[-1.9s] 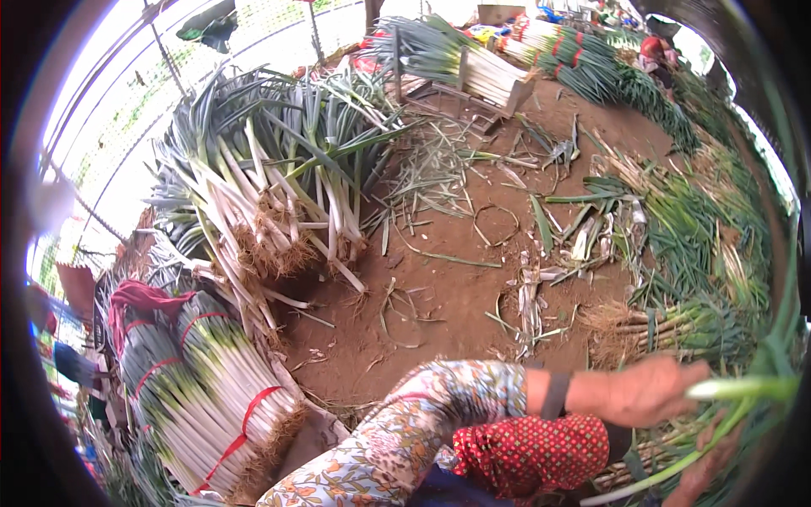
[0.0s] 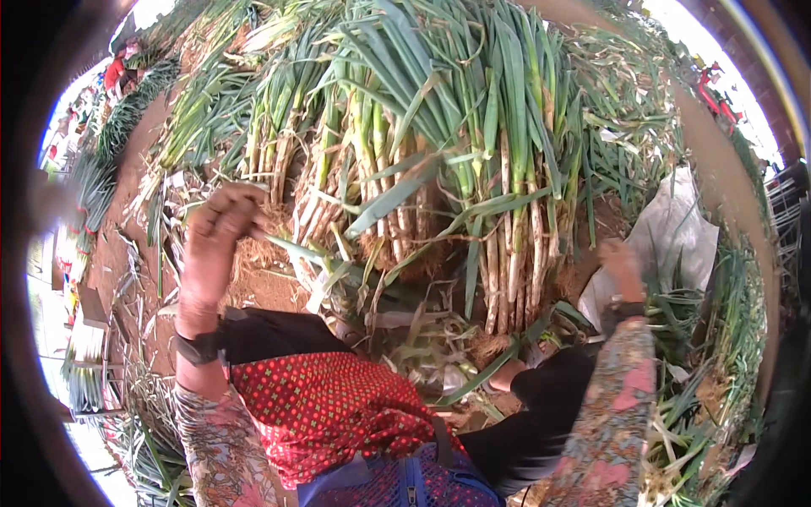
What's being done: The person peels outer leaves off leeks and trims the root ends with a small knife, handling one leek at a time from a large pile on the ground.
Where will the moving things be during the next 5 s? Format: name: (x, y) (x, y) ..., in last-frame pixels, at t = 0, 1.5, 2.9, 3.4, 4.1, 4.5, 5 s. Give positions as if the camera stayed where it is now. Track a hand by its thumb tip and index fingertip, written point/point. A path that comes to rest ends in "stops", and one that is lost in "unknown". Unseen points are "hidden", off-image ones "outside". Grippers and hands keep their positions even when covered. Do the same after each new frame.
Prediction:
large leek with long white stalk: hidden (533, 292) (588, 278) (551, 268) (528, 286) (570, 286) (532, 288)
left hand: (268, 201)/(281, 194) (481, 371)/(476, 347) (394, 310)/(383, 294) (530, 302)/(535, 259) (516, 316)/(515, 307) (429, 287)/(424, 280) (519, 312)/(512, 291)
right hand: (628, 255)/(630, 251) (572, 236)/(562, 229) (659, 241)/(628, 215) (569, 267)/(557, 239) (544, 275)/(534, 255) (611, 249)/(590, 237) (553, 274)/(548, 253)

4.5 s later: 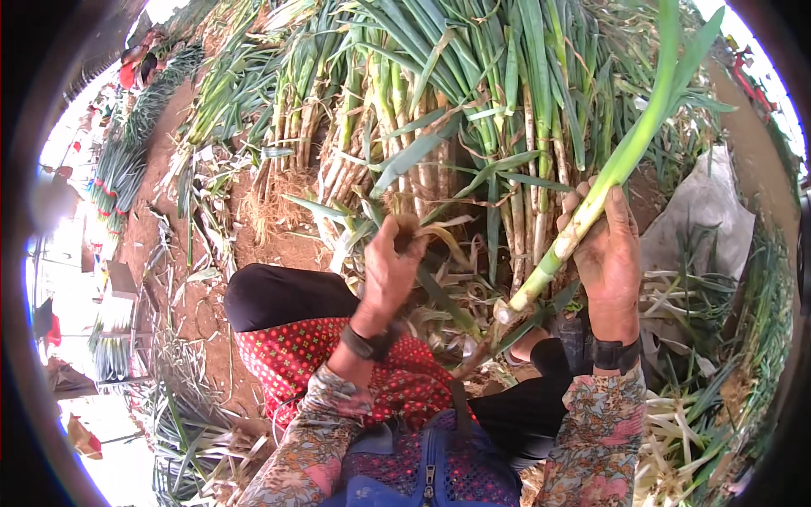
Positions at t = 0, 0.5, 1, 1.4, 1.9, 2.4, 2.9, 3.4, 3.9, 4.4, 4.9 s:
large leek with long white stalk: (573, 234) (530, 234) (528, 254) (516, 262) (519, 250) (512, 256) (520, 263) (606, 255) (586, 272) (561, 255) (574, 273)
left hand: (427, 238)/(421, 231) (519, 263)/(511, 240) (509, 260)/(501, 267) (495, 269)/(491, 275) (466, 253)/(461, 245) (484, 265)/(485, 250) (498, 259)/(496, 251) (340, 247)/(344, 253) (552, 300)/(556, 276) (543, 301)/(536, 291) (509, 283)/(510, 274)
right hand: (617, 193)/(593, 181) (550, 216)/(545, 195) (545, 235)/(534, 213) (539, 225)/(518, 230) (543, 233)/(539, 226) (516, 250)/(517, 243) (546, 244)/(534, 241) (729, 224)/(704, 233) (655, 217)/(633, 229) (595, 227)/(582, 201) (611, 208)/(594, 208)

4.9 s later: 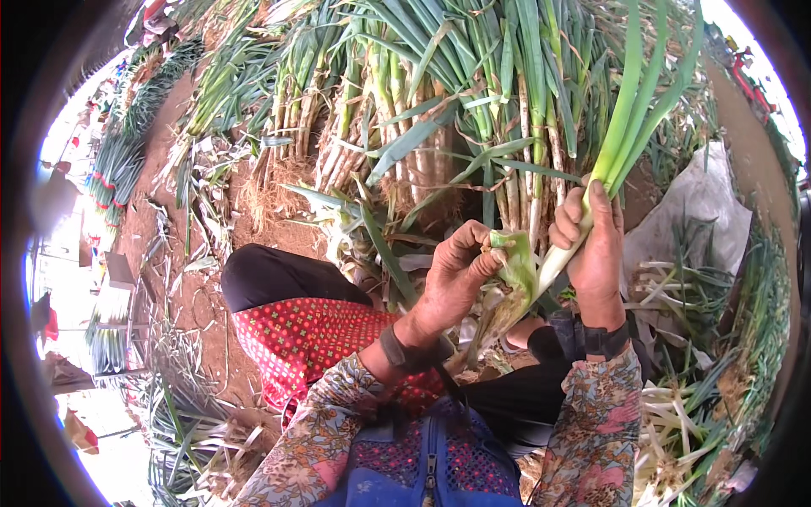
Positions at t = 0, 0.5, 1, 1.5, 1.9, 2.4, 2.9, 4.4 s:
large leek with long white stalk: (566, 247) (597, 249) (594, 237) (640, 266) (632, 256) (586, 237) (582, 275) (595, 265)
pale outer leek sheath: (514, 269) (424, 223) (367, 189) (368, 216) hidden hidden hidden hidden
left hand: (503, 257)/(503, 248) (378, 201)/(384, 192) (308, 177)/(309, 175) (306, 215)/(301, 210) (428, 203)/(430, 192) (540, 289)/(536, 267) (485, 258)/(485, 245) (457, 293)/(454, 288)
right hand: (601, 183)/(584, 184) (696, 199)/(682, 185) (729, 223)/(720, 222) (747, 259)/(737, 266) (726, 231)/(703, 202) (650, 192)/(624, 178) (662, 188)/(639, 177) (694, 200)/(696, 196)

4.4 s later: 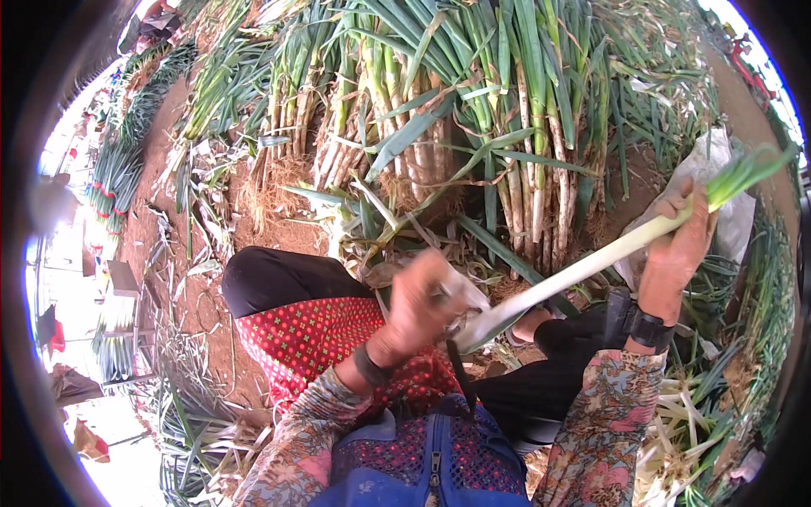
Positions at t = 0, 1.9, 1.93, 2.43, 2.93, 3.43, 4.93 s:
large leek with long white stalk: (602, 259) (612, 261) (612, 261) (602, 272) (587, 247) (588, 250) (592, 252)
left hand: (462, 291)/(458, 286) (498, 337)/(507, 314) (498, 338)/(507, 316) (504, 349)/(508, 336) (504, 309)/(510, 290) (498, 312)/(494, 303) (497, 337)/(497, 324)
right hand: (702, 191)/(704, 187) (693, 180)/(693, 171) (693, 181)/(693, 173) (681, 182)/(670, 166) (651, 180)/(646, 164) (657, 169)/(634, 140) (665, 184)/(663, 177)

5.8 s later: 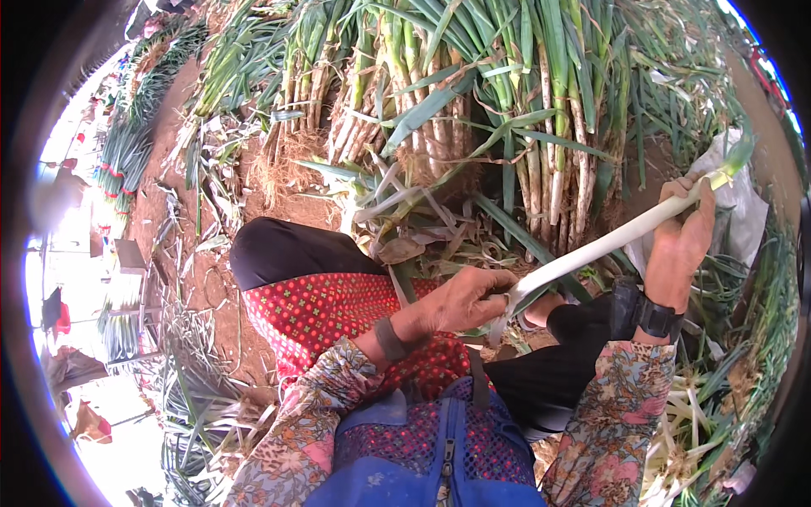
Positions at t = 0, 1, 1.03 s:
large leek with long white stalk: (608, 242) (657, 260) (683, 267)
left hand: (501, 302)/(520, 293) (485, 310)/(496, 301) (485, 306)/(498, 295)
right hand: (703, 179)/(700, 173) (723, 231)/(720, 224) (737, 242)/(734, 236)

